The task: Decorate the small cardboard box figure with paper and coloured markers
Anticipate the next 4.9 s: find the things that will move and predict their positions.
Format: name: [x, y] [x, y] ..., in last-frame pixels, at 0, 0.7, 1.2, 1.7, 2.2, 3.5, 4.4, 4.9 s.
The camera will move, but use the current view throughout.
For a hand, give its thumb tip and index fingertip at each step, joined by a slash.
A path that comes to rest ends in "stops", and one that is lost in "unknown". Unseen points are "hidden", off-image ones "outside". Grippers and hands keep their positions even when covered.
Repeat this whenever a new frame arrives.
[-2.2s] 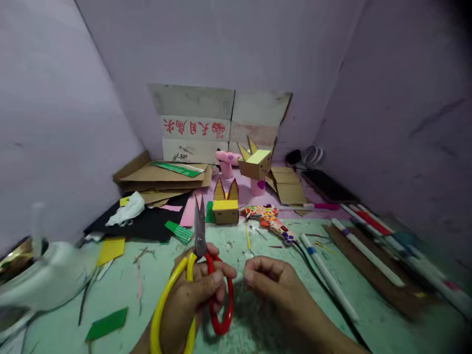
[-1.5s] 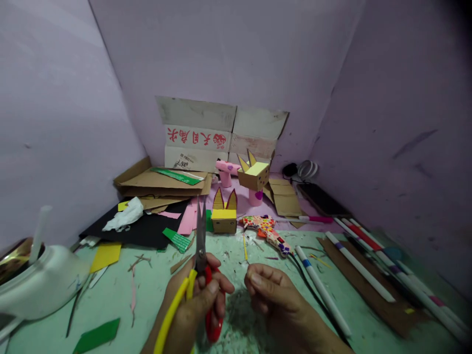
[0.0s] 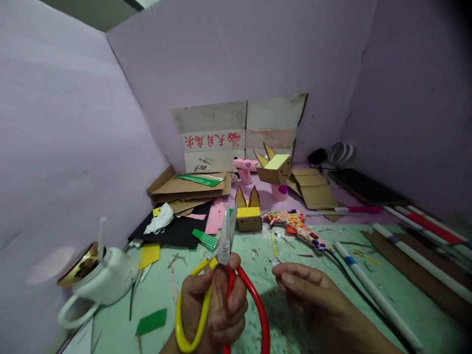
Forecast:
scissors with red and yellow handles: [223, 261] [213, 251] [201, 248] [202, 248] [202, 248] [202, 249] [211, 258] [209, 259]
left hand: [215, 267]/[233, 266] [235, 267]/[233, 255] [223, 258]/[215, 244] [224, 260]/[217, 246] [223, 259]/[216, 245] [222, 258]/[217, 246] [223, 257]/[219, 248] [208, 265]/[209, 264]
right hand: [277, 272]/[271, 271] [286, 266]/[287, 279] [289, 283]/[296, 291] [295, 283]/[301, 293] [305, 281]/[310, 287] [284, 293]/[252, 280] [279, 278]/[268, 263] [276, 275]/[271, 261]

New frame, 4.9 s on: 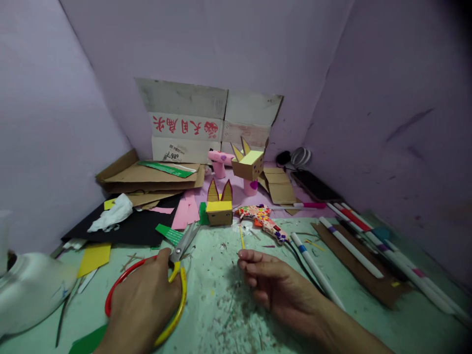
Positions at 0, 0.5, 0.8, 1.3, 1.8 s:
scissors with red and yellow handles: [174, 259] [169, 249] [183, 258] [209, 276] [201, 271]
left hand: [173, 266]/[173, 264] [171, 252]/[169, 247] unknown
right hand: [245, 271]/[240, 257] [249, 261]/[246, 255] [250, 261]/[247, 257] [249, 258]/[248, 257] [252, 255]/[250, 258]

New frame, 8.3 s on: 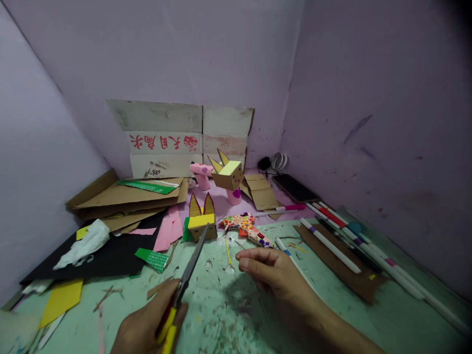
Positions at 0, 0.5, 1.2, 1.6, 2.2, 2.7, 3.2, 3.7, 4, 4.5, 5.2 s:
small cardboard box figure with yellow ears: [202, 225] [202, 225] [202, 225] [202, 225] [206, 244] [193, 256] [192, 258] [192, 258] [193, 258] [192, 254] [193, 254]
floral patterned hot glue gun: [244, 223] [244, 223] [244, 223] [244, 223] [245, 225] [254, 212] [263, 217] [258, 222] [257, 221] [235, 254] [237, 259]
right hand: [235, 262]/[235, 260] [242, 259]/[240, 258] [245, 248]/[251, 231] [275, 227]/[289, 202] [251, 235]/[253, 211] [258, 231]/[274, 212] [252, 251]/[257, 245] [263, 258]/[246, 237] [261, 259]/[247, 238] [236, 281]/[230, 257] [235, 283]/[234, 239]

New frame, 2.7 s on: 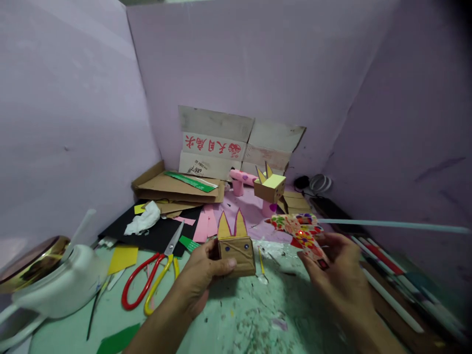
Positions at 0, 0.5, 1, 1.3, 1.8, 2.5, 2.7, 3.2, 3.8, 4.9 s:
floral patterned hot glue gun: [301, 229] [321, 236] [323, 240] [325, 239] [288, 264] [285, 269] [286, 269] [284, 272] stops
left hand: [240, 263]/[237, 241] [241, 259]/[237, 243] [239, 261]/[236, 239] [241, 261]/[236, 237] [248, 260]/[236, 237] [252, 268]/[237, 239] stops
right hand: [301, 249]/[320, 234] [300, 266]/[303, 262] [323, 276]/[295, 251] [323, 276]/[296, 252] [285, 289]/[273, 266] [280, 291]/[274, 249] stops

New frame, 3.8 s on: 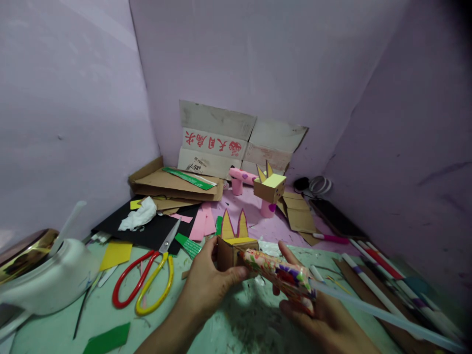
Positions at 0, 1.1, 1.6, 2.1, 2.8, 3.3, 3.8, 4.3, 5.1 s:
small cardboard box figure with yellow ears: [236, 251] [236, 252] [242, 259] [239, 255] [235, 251] stops
floral patterned hot glue gun: [282, 273] [281, 276] [285, 264] [291, 252] [284, 262] [283, 264] [282, 266] stops

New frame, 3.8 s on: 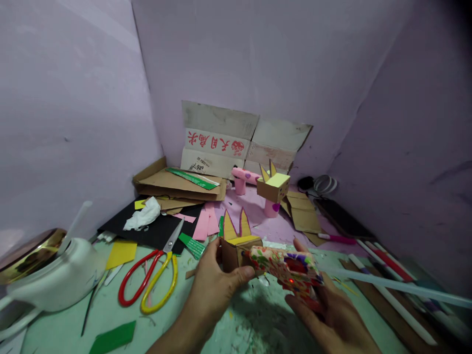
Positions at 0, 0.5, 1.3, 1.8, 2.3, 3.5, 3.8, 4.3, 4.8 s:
small cardboard box figure with yellow ears: [240, 251] [240, 251] [240, 251] [240, 251] [240, 251] [224, 237] [242, 251] [256, 264] [226, 237]
floral patterned hot glue gun: [287, 266] [286, 268] [285, 269] [286, 270] [287, 270] [281, 249] stops
left hand: [254, 266]/[238, 241] [255, 266]/[238, 240] [255, 266]/[238, 238] [253, 267]/[238, 238] [253, 268]/[239, 240] [232, 241]/[216, 227] [252, 254]/[230, 235] [265, 270]/[241, 245] [234, 238]/[217, 227]
right hand: [289, 285]/[287, 244] [291, 287]/[289, 244] [290, 289]/[285, 249] [289, 289]/[279, 257] [288, 291]/[279, 260] [301, 260]/[311, 248] [308, 281]/[296, 256] [307, 292]/[295, 269] [368, 263]/[374, 258]

